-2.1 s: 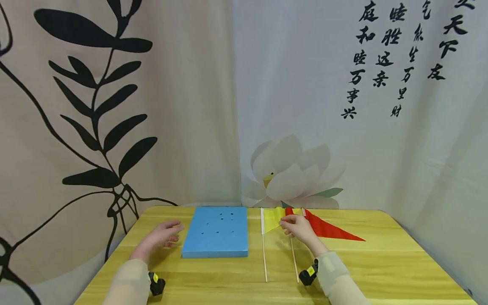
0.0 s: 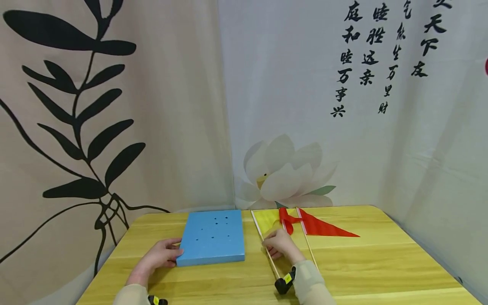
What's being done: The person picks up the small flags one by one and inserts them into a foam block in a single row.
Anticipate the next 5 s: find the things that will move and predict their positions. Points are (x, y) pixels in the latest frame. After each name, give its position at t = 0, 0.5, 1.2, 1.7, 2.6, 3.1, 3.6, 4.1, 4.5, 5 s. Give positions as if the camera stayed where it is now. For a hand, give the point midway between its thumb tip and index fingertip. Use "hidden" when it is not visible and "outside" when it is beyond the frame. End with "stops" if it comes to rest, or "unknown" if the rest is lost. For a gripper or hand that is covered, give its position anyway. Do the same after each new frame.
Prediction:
yellow pennant flag on a wooden stick: (262, 238) (264, 229) (270, 203) (278, 192) (262, 168) (246, 166) (224, 176) (210, 186) (208, 190) (205, 194)
right hand: (259, 243) (259, 232) (263, 210) (269, 201) (251, 184) (235, 182) (214, 189) (201, 199) (199, 202) (196, 207)

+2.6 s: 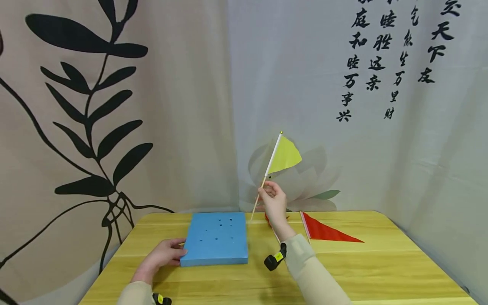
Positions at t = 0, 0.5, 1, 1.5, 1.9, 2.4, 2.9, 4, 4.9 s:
yellow pennant flag on a wooden stick: (268, 170) (251, 168) (229, 177) (216, 187) (213, 191) (210, 195) (208, 197) (214, 196) (214, 196)
right hand: (256, 186) (240, 183) (219, 190) (206, 200) (204, 203) (201, 207) (199, 211) (254, 216) (278, 245)

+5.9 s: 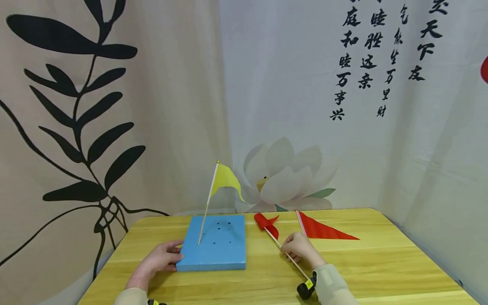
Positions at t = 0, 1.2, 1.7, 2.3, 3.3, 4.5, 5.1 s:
red pennant flag on a wooden stick: (276, 241) (284, 202) (274, 185) (243, 185) (228, 188) stops
right hand: (277, 250) (280, 213) (265, 202) (231, 203) (216, 203) stops

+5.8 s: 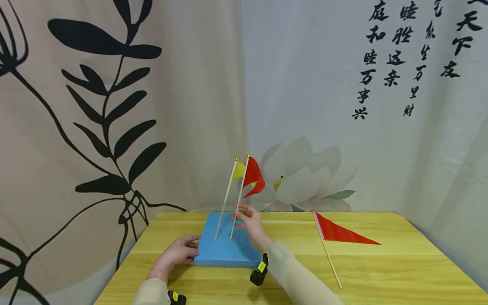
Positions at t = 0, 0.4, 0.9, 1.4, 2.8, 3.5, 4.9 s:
red pennant flag on a wooden stick: (323, 240) (323, 240) (323, 240) (323, 240) (328, 240) (328, 242) (334, 206)
right hand: (231, 209) (231, 212) (241, 214) (295, 221) (322, 252) (321, 248) (321, 210)

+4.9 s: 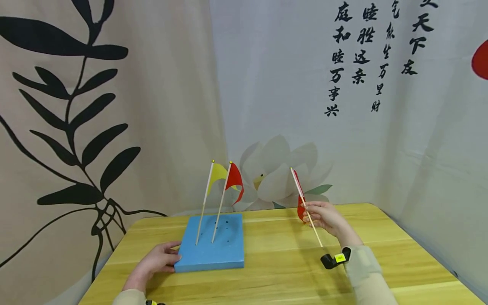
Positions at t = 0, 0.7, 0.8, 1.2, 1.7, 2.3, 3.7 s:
red pennant flag on a wooden stick: (304, 202) (294, 185) (291, 183) (281, 181) (263, 180) (247, 190) (236, 197)
right hand: (298, 206) (287, 193) (284, 193) (271, 195) (251, 201) (239, 204) (229, 212)

